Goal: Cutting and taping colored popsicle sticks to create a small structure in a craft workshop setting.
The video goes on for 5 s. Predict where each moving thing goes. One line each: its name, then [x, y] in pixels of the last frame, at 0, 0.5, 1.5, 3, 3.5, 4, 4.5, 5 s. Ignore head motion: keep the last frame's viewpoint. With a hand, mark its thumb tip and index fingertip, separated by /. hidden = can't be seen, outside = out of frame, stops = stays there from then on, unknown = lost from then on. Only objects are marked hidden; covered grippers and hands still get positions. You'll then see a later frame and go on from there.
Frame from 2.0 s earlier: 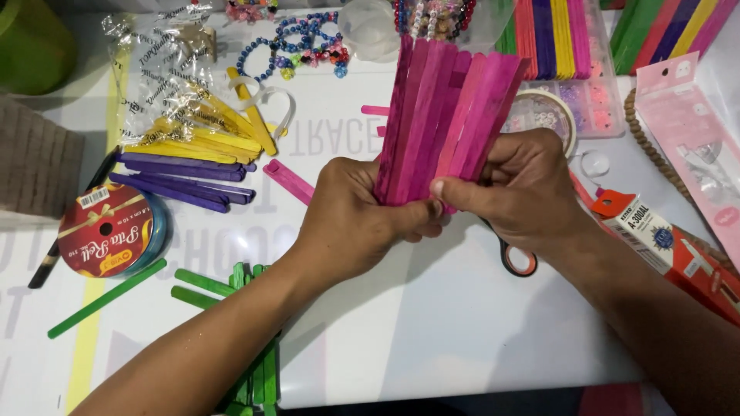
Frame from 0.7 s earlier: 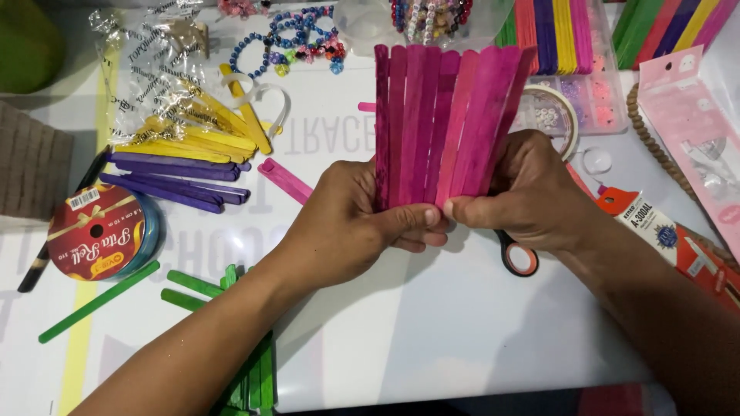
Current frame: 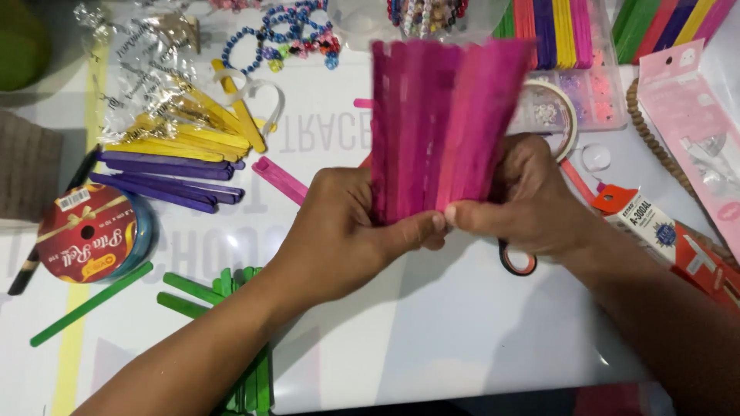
magenta popsicle stick panel: [442, 129] [412, 120] [410, 134] [416, 137] [420, 138] [358, 81] [358, 203] [358, 203]
left hand: [443, 224]/[439, 213] [432, 202]/[425, 200] [434, 210]/[433, 214] [396, 154]/[343, 207] [393, 149]/[359, 200] [329, 105]/[323, 88] [289, 197]/[250, 152] outside
right hand: [442, 208]/[440, 206] [433, 196]/[450, 210] [436, 200]/[428, 196] [441, 174]/[465, 194] [452, 154]/[467, 168] [496, 101]/[496, 92] [423, 194]/[410, 174] [433, 167]/[442, 136]

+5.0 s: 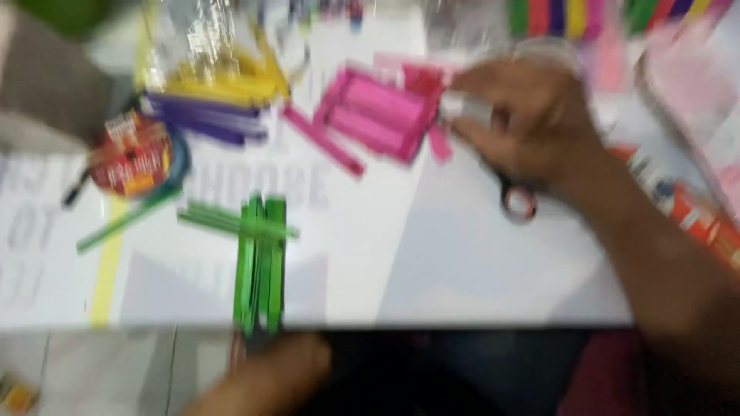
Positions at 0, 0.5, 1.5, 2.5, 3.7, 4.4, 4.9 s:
magenta popsicle stick panel: [377, 113] [377, 113] [377, 113] [377, 113] [367, 33] [408, 43] [440, 36]
wide red popsicle stick panel: hidden hidden [410, 79] [430, 180] [454, 106] [432, 106] [441, 103]
right hand: [442, 124]/[452, 93] [456, 116]/[461, 91] [478, 88]/[476, 105] [456, 147]/[461, 146] [513, 86]/[516, 73] [495, 90]/[512, 75] [500, 83]/[521, 67]

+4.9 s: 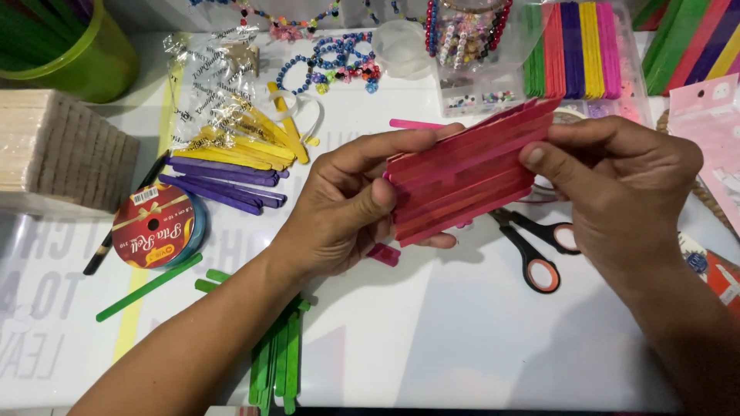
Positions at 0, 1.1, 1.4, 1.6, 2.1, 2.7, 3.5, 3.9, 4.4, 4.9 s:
magenta popsicle stick panel: [468, 125] [436, 199] [435, 204] [434, 205] [439, 203] [380, 174] [426, 187] [450, 122] [432, 151] [441, 120]
wide red popsicle stick panel: [465, 173] [439, 215] [434, 220] [432, 219] [436, 218] [416, 219] [437, 251] [443, 167] [426, 188] [428, 174]
left hand: [387, 190]/[429, 141] [396, 232]/[406, 190] [387, 228]/[382, 227] [390, 223]/[389, 229] [391, 227]/[389, 226] [411, 193]/[412, 193] [428, 206]/[440, 199] [416, 179]/[418, 174] [397, 203]/[369, 208] [402, 196]/[405, 188]
right hand: [523, 145]/[545, 130] [485, 205]/[490, 186] [472, 219]/[475, 200] [469, 218]/[474, 204] [465, 224]/[470, 199] [466, 217]/[464, 206] [473, 210]/[470, 199] [490, 161]/[491, 156] [462, 194]/[468, 186] [460, 191]/[486, 205]

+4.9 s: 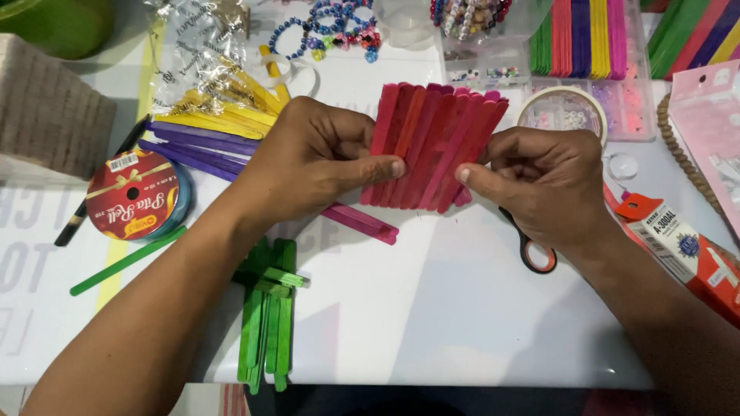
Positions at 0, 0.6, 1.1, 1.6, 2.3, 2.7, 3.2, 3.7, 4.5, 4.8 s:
magenta popsicle stick panel: [445, 92] hidden hidden [487, 118] [513, 136] [519, 145] [420, 137] [344, 57] [450, 158] [460, 166]
wide red popsicle stick panel: [430, 148] [447, 170] [457, 179] [466, 184] [476, 196] [488, 208] [467, 160] [463, 182] [469, 235] [469, 235]
left hand: [405, 169]/[407, 162] [424, 184]/[424, 186] [432, 194]/[428, 200] [442, 200]/[434, 207] [455, 210]/[440, 222] [467, 217]/[408, 232] [438, 168]/[436, 189] [328, 59]/[341, 83] [432, 160]/[407, 195] [442, 174]/[421, 202]
right hand: [461, 168]/[487, 184] [493, 151]/[489, 162] [504, 146]/[504, 154] [486, 156]/[505, 173] [480, 146]/[493, 138] [469, 152]/[491, 135] [488, 154]/[493, 133] [490, 154]/[493, 124] [509, 148]/[517, 118] [497, 154]/[503, 123]

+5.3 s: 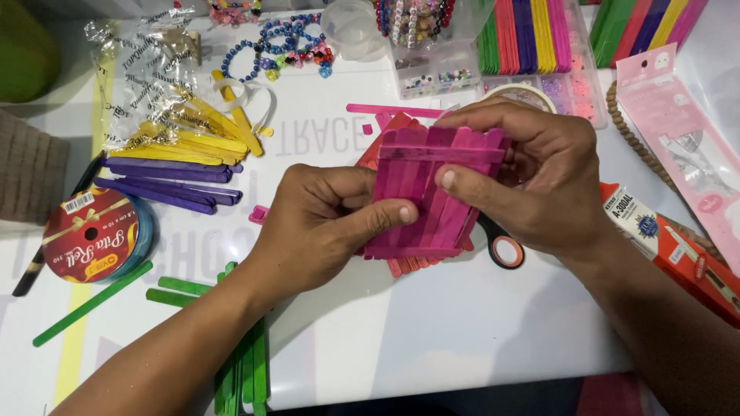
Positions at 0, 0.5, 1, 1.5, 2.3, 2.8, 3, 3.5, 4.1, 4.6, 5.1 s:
magenta popsicle stick panel: [430, 193] [441, 205] [433, 188] [417, 171] [414, 218] [412, 218] [414, 218] [338, 119] [285, 100] [328, 126] [328, 126]
narrow red stick panel with white tape strips: [387, 136] [387, 136] [387, 136] [387, 136] [387, 136] [387, 136] [387, 136] [387, 136] [351, 170] [418, 171] [383, 190]
black and orange scissors: [495, 235] [495, 235] [495, 235] [495, 235] [495, 235] [495, 235] [465, 193] [505, 172] [510, 175] [516, 178] [516, 178]
left hand: [411, 210]/[420, 202] [422, 222]/[426, 224] [414, 199]/[413, 202] [358, 136]/[353, 120] [388, 225]/[352, 176] [401, 230]/[346, 177] [404, 239]/[356, 172] [328, 132]/[298, 120] [283, 107]/[235, 58] [311, 100]/[274, 48] [389, 180]/[382, 185]
right hand: [441, 170]/[444, 130] [432, 174]/[440, 130] [460, 148]/[456, 109] [448, 165]/[446, 140] [434, 212]/[434, 179] [466, 205]/[464, 185] [468, 203]/[469, 196] [498, 174]/[517, 176] [420, 168]/[355, 156] [437, 194]/[433, 177] [408, 198]/[413, 194]

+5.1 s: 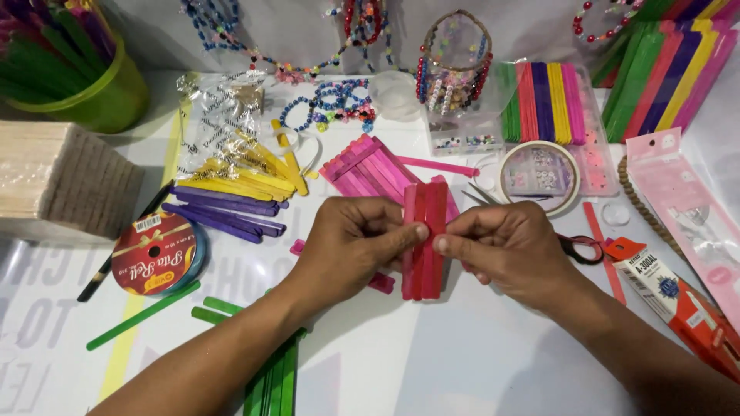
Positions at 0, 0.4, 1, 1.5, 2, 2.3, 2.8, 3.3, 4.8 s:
narrow red stick panel with white tape strips: [424, 240] [437, 228] [434, 219] [439, 240] [436, 253] [427, 265] [425, 272] [420, 253] [333, 159]
pink popsicle stick: [449, 208] [449, 208] [449, 208] [449, 208] [449, 208] [449, 208] [449, 208] [449, 208] [441, 247]
left hand: [424, 230]/[417, 233] [421, 225]/[426, 221] [429, 257]/[432, 219] [437, 266]/[437, 259] [435, 257]/[431, 250] [430, 257]/[437, 246] [434, 252]/[438, 259] [418, 231]/[420, 228] [330, 144]/[323, 133]
right hand: [438, 246]/[442, 243] [444, 244]/[450, 235] [476, 212]/[480, 178] [453, 239]/[462, 241] [446, 253]/[462, 254] [458, 228]/[457, 203] [448, 230]/[454, 220] [468, 220]/[467, 195] [472, 276]/[485, 279]

